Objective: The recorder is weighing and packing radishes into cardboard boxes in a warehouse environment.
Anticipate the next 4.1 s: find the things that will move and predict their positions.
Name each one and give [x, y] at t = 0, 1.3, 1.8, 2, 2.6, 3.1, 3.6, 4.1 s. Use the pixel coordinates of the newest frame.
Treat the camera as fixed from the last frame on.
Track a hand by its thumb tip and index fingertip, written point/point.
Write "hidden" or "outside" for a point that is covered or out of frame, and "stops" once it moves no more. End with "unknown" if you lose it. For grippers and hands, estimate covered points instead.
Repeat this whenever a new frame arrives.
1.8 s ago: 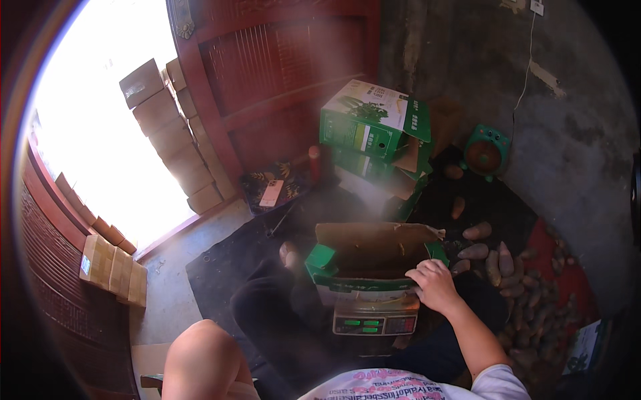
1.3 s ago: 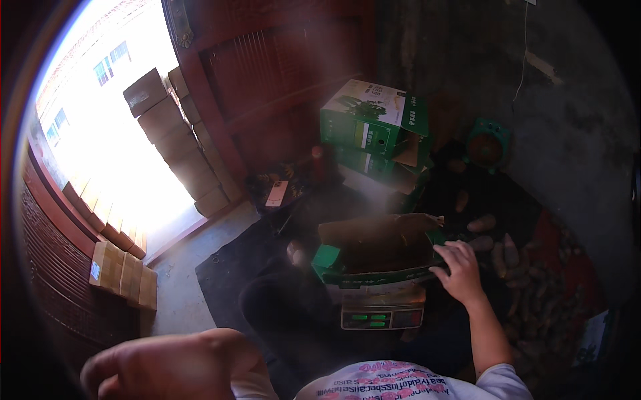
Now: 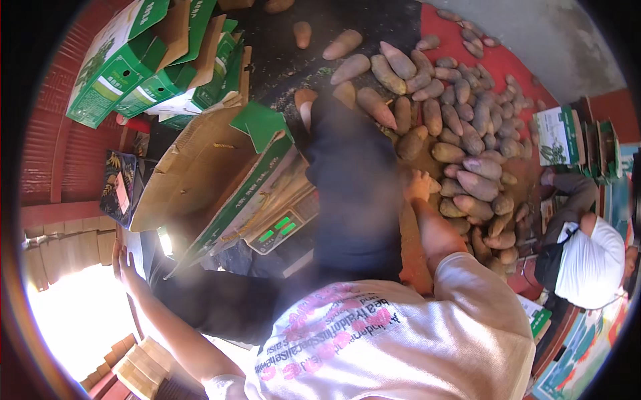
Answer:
open green cardboard box: [225, 185] [225, 185] [230, 178] [233, 176] [254, 183] [249, 182] [234, 188] [232, 189]
plump brown sweet potato: [407, 178] [432, 175] [454, 18] [184, 99] hidden hidden hidden hidden
left hand: [119, 251]/[117, 241] [104, 223]/[103, 212] [143, 208]/[139, 188] [150, 209]/[149, 198] [159, 206]/[161, 195] [159, 204]/[162, 193] [147, 199]/[149, 185] [116, 224]/[110, 211]
right hand: [407, 184]/[413, 171] [420, 185]/[439, 179] [428, 31]/[456, 3] [201, 135]/[174, 73] [254, 217]/[237, 199] [236, 223]/[225, 212] [202, 203]/[192, 185] [430, 120]/[425, 120]

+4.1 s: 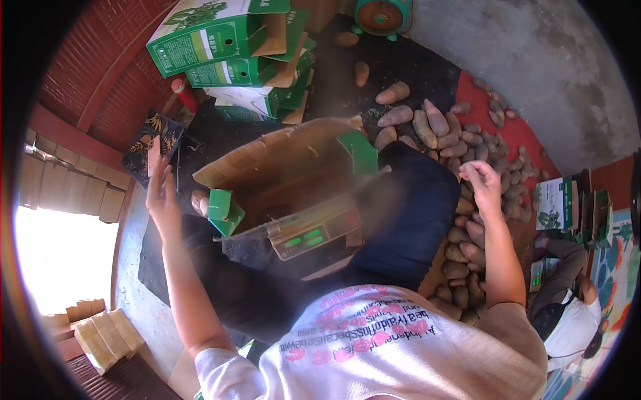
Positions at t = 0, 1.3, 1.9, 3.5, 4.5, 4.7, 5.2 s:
left hand: [171, 173]/[167, 157] [343, 338]/[348, 331] [343, 329]/[349, 315] [320, 299]/[321, 290] [316, 305]/[315, 295] [294, 317]/[291, 310] [278, 334]/[274, 331]
right hand: [468, 166]/[464, 165] [392, 318]/[388, 312] [397, 328]/[393, 328] [343, 310]/[348, 290] [386, 289]/[387, 279] [381, 284]/[383, 277] [389, 280]/[386, 272]

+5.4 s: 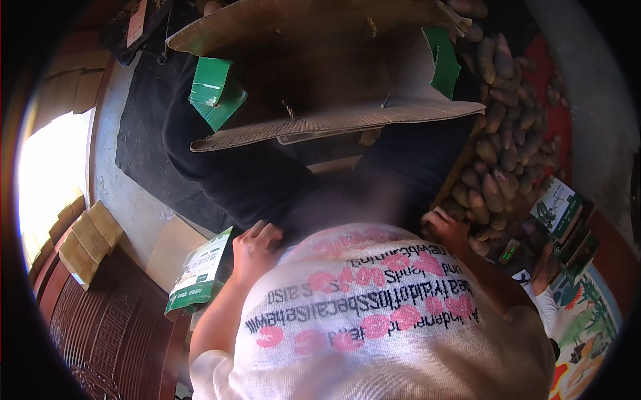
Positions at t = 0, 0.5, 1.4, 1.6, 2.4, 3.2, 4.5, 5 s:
left hand: [279, 243]/[274, 237] [291, 222]/[293, 212] [306, 217]/[308, 206] [304, 220]/[306, 210] [301, 241]/[297, 224] [309, 228]/[311, 216] [353, 232]/[358, 217] [328, 237]/[332, 229]
right hand: [427, 230]/[424, 220] [390, 208]/[395, 205] [369, 199]/[377, 196] [369, 202]/[377, 200] [381, 215]/[382, 201] [384, 177]/[383, 169] [425, 163]/[423, 155] [371, 234]/[369, 226]

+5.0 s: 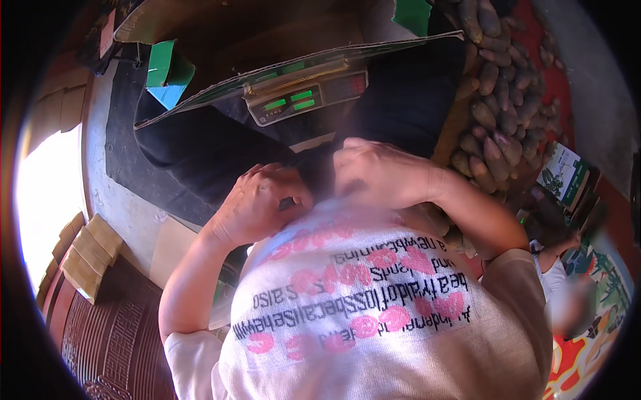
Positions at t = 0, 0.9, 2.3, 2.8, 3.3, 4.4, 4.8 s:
left hand: [300, 212]/[302, 203] [306, 215]/[302, 202] [319, 241]/[321, 228] [314, 223]/[310, 218] [316, 226]/[310, 220] [315, 234]/[313, 216] [311, 251]/[315, 236]
right hand: [350, 204]/[346, 196] [355, 236]/[352, 232] [356, 241]/[356, 238] [346, 217]/[351, 214] [345, 217]/[352, 213] [361, 208]/[365, 210] [362, 223]/[357, 222]

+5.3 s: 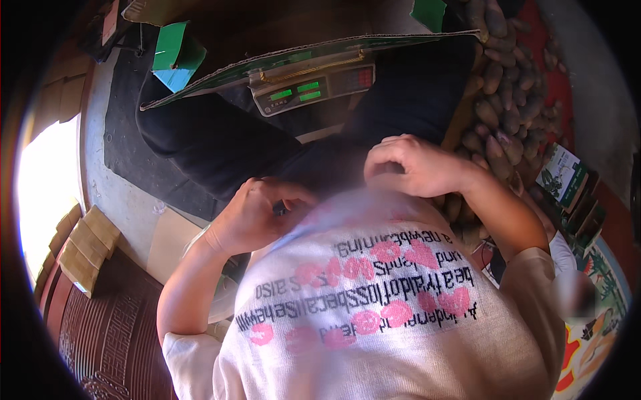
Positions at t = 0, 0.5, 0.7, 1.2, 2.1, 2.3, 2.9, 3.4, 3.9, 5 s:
open green cardboard box: [295, 40] [295, 40] [295, 40] [295, 40] [295, 40] [295, 40] [295, 40] [295, 40] [294, 19] [293, 28]
thick brownish sweet potato: [473, 86] [473, 86] [473, 86] [473, 86] [468, 83] [469, 86] [441, 147] [484, 140] outside hidden
left hand: [309, 215]/[310, 204] [291, 212]/[297, 205] [269, 169]/[272, 165] [106, 121]/[119, 107] [64, 118]/[60, 117] [74, 109]/[69, 101] [111, 38]/[103, 23] [92, 50]/[91, 38] [135, 31]/[161, 3] [170, 34]/[175, 34]
right hand: [375, 185]/[374, 179] [387, 190]/[380, 181] [373, 173]/[375, 168] [486, 116]/[490, 109] [452, 78]/[464, 96] [456, 80]/[466, 100] [430, 146]/[444, 141] [488, 136]/[490, 136] outside [526, 5]/outside

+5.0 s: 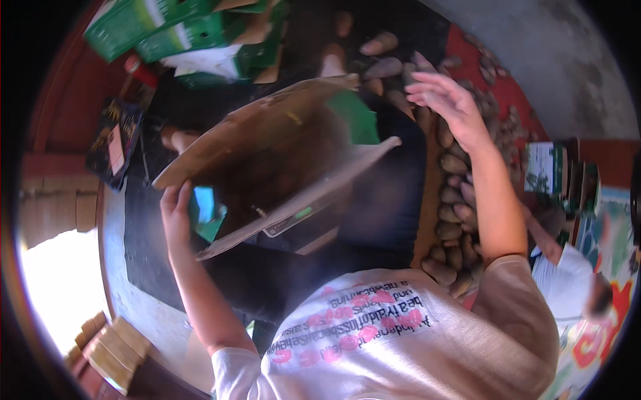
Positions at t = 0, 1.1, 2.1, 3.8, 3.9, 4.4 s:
long pink-tipped sweet potato: [478, 199] [478, 199] [473, 193] [507, 136] [480, 94] hidden
left hand: [187, 186]/[190, 184] [180, 178]/[175, 174] [188, 190]/[181, 177] [182, 183]/[184, 170] [186, 183]/[189, 170] [192, 188]/[194, 174]
right hand: [425, 94]/[414, 76] [465, 203]/[472, 200] [469, 196]/[476, 182] [515, 164]/[507, 145] [494, 148]/[490, 88] [311, 172]/[302, 143]

